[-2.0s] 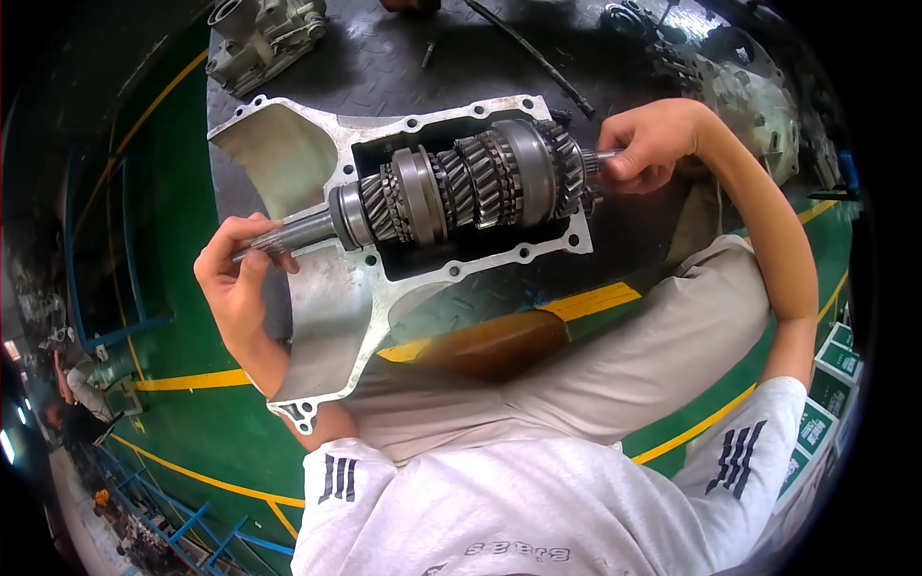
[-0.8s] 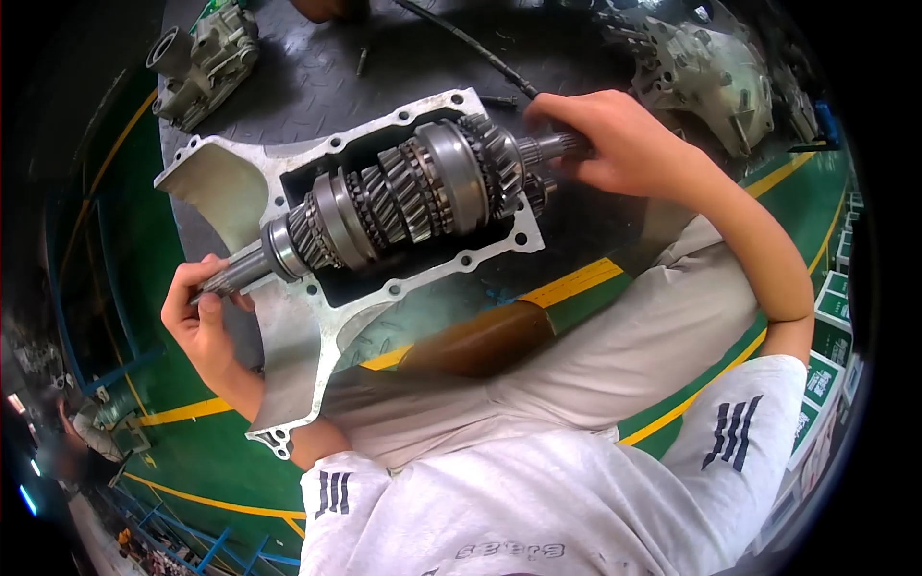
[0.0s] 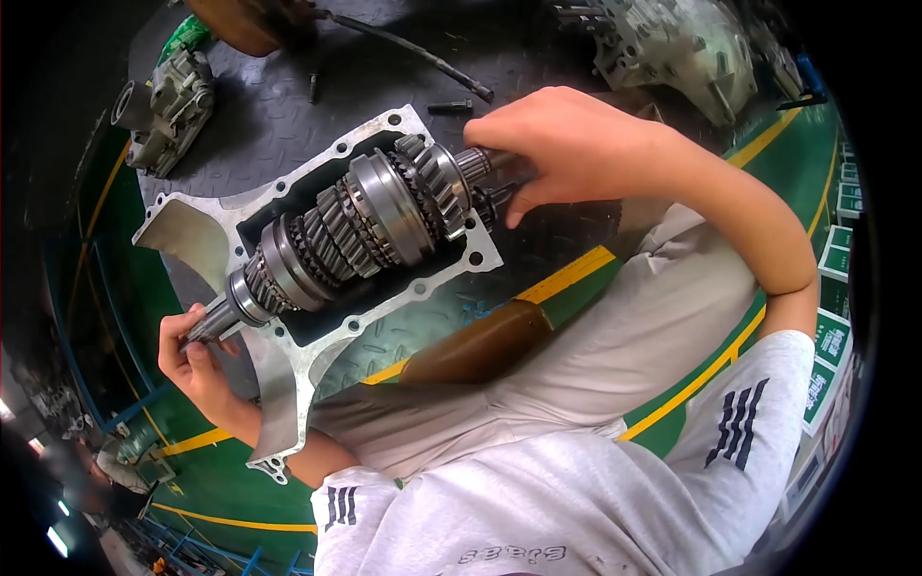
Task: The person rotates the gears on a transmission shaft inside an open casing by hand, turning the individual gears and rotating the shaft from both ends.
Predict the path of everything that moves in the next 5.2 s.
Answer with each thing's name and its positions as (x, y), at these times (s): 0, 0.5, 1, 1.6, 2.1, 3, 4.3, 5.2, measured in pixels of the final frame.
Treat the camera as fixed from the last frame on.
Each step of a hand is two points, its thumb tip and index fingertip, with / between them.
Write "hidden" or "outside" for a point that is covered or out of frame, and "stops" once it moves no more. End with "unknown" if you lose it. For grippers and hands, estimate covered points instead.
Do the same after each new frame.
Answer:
left hand: (189, 349)/(196, 313) (190, 347)/(195, 313) (188, 348)/(195, 314) (188, 348)/(195, 314) (190, 350)/(196, 315) (573, 372)/(561, 283) (322, 310)/(285, 199) (316, 304)/(290, 206)
right hand: (504, 212)/(496, 154) (501, 209)/(493, 157) (505, 205)/(494, 163) (510, 208)/(503, 158) (485, 159)/(564, 164) (493, 164)/(571, 162) (428, 248)/(351, 155) (418, 253)/(340, 168)

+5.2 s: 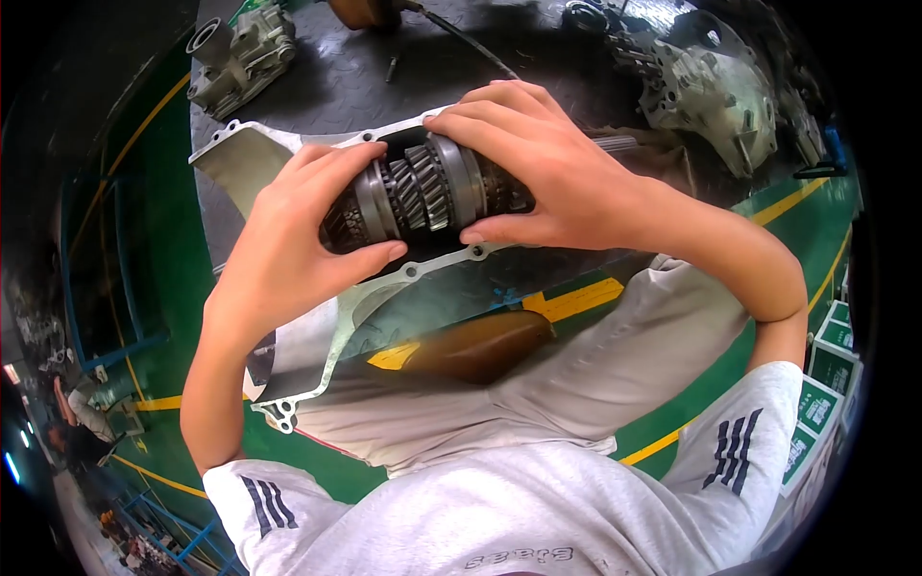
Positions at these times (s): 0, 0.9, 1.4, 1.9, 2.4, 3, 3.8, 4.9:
left hand: (380, 246)/(383, 150) (363, 255)/(366, 155) (356, 255)/(345, 161) (281, 231)/(272, 229) (260, 213)/(266, 238) (259, 204)/(260, 244) (265, 196)/(269, 231) (585, 267)/(583, 198)
right hand: (481, 220)/(442, 127) (503, 203)/(469, 119) (545, 192)/(525, 108) (577, 163)/(589, 155) (580, 156)/(582, 143) (588, 172)/(594, 162) (579, 157)/(585, 145) (596, 179)/(585, 158)

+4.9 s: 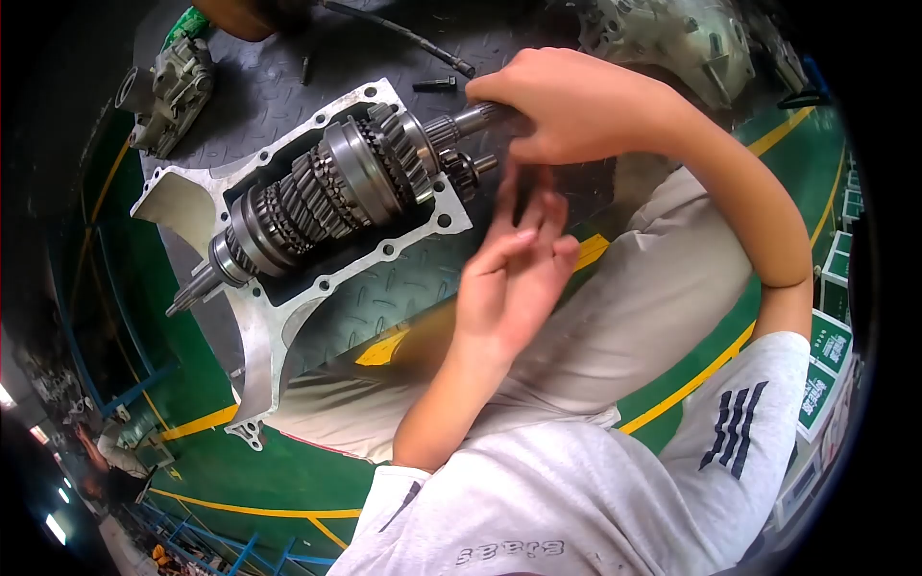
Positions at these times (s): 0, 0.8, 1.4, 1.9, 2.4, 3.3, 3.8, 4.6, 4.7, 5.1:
steel transmission shaft with gears: (320, 200) (317, 193) (320, 195) (321, 197) (316, 199) (316, 198) (319, 192) (297, 212) (299, 212) (305, 206)
left hand: (525, 243)/(519, 161) (405, 250)/(441, 171) (403, 237)/(435, 171) (394, 256)/(439, 175) (386, 266)/(448, 184) (406, 271)/(456, 195) (399, 265)/(453, 199) (408, 263)/(452, 212) (410, 262)/(447, 220) (461, 528)/(495, 497)
right hand: (529, 137)/(514, 115) (531, 133)/(523, 118) (539, 108)/(525, 88) (533, 97)/(520, 94) (510, 113)/(505, 103) (507, 119)/(496, 104) (529, 143)/(486, 101) (449, 193)/(350, 111) (435, 217)/(326, 134) (447, 184)/(329, 105)

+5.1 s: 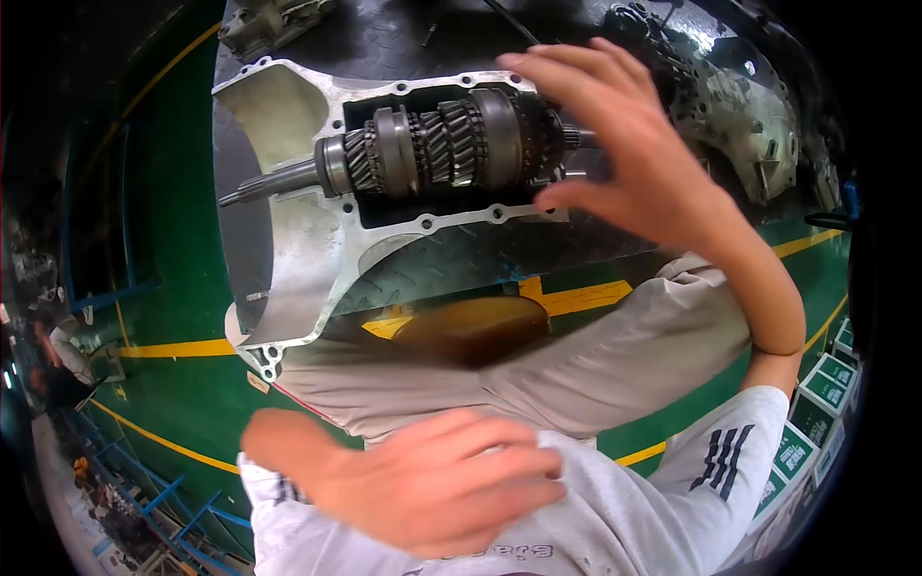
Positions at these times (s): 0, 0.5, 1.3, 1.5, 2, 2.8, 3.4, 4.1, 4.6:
left hand: (505, 495)/(547, 464) (386, 196)/(408, 103) (385, 159)/(393, 105) (380, 152)/(393, 107) (351, 97)/(370, 74) (343, 81)/(357, 70) stops
right hand: (563, 179)/(518, 72) (607, 159)/(615, 136) (615, 160)/(599, 123) (614, 153)/(603, 126) (610, 161)/(598, 133) (595, 147)/(595, 124) (605, 163)/(603, 145) (603, 163)/(593, 137) (598, 145)/(598, 131)

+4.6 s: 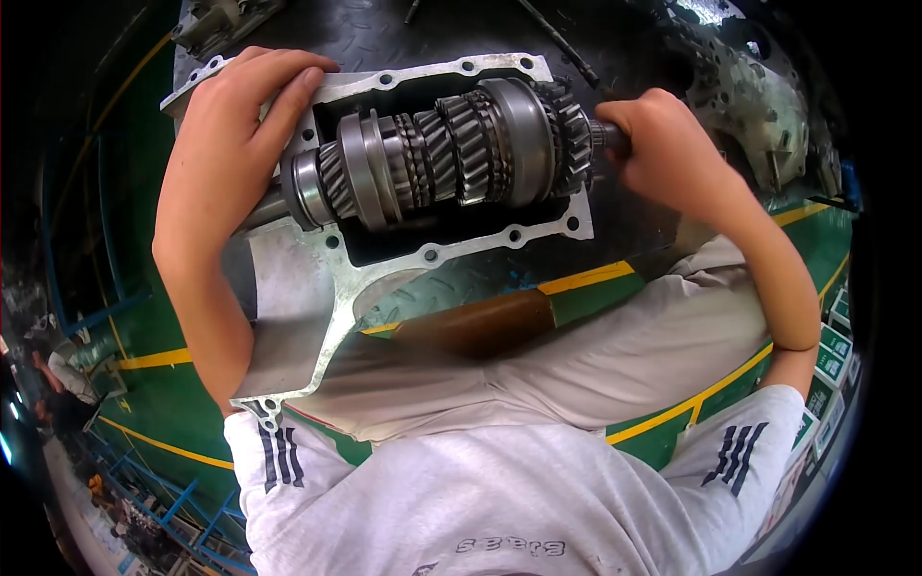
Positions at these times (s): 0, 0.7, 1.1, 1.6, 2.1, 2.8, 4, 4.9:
steel transmission shaft with gears: (436, 154) (438, 152) (447, 152) (455, 154) (430, 160) (432, 156) (444, 158) (427, 164)
left hand: (311, 75)/(320, 66) (307, 74)/(318, 63) (308, 89)/(325, 69) (330, 129)/(365, 93) (193, 195)/(208, 154) (222, 230)/(215, 209) (224, 214)/(229, 193) (219, 218)/(224, 201)
right hand: (618, 137)/(618, 122) (633, 140)/(627, 123) (638, 166)/(620, 122) (637, 171)/(626, 134) (659, 149)/(653, 126) (610, 148)/(611, 120) (441, 190)/(407, 105) (406, 209)/(396, 131)

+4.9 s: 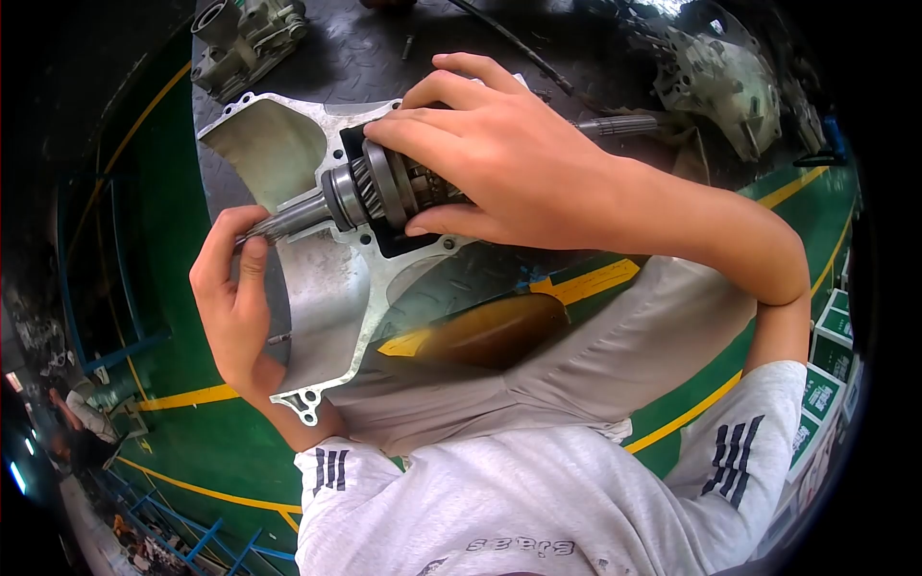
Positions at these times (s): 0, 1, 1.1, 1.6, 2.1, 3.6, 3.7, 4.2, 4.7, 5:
left hand: (261, 230)/(263, 217) (280, 245)/(266, 218) (281, 245)/(267, 218) (284, 243)/(268, 216) (281, 243)/(261, 218) (277, 238)/(249, 218) (281, 244)/(249, 219) (271, 232)/(255, 223) (268, 227)/(259, 223) (262, 225)/(262, 223)
right hand: (424, 210)/(411, 146) (547, 180)/(457, 81) (555, 176)/(470, 80) (539, 185)/(459, 93) (524, 191)/(465, 103) (613, 150)/(605, 132) (608, 140)/(600, 114) (601, 138)/(601, 121) (606, 146)/(601, 123) (611, 141)/(593, 118)

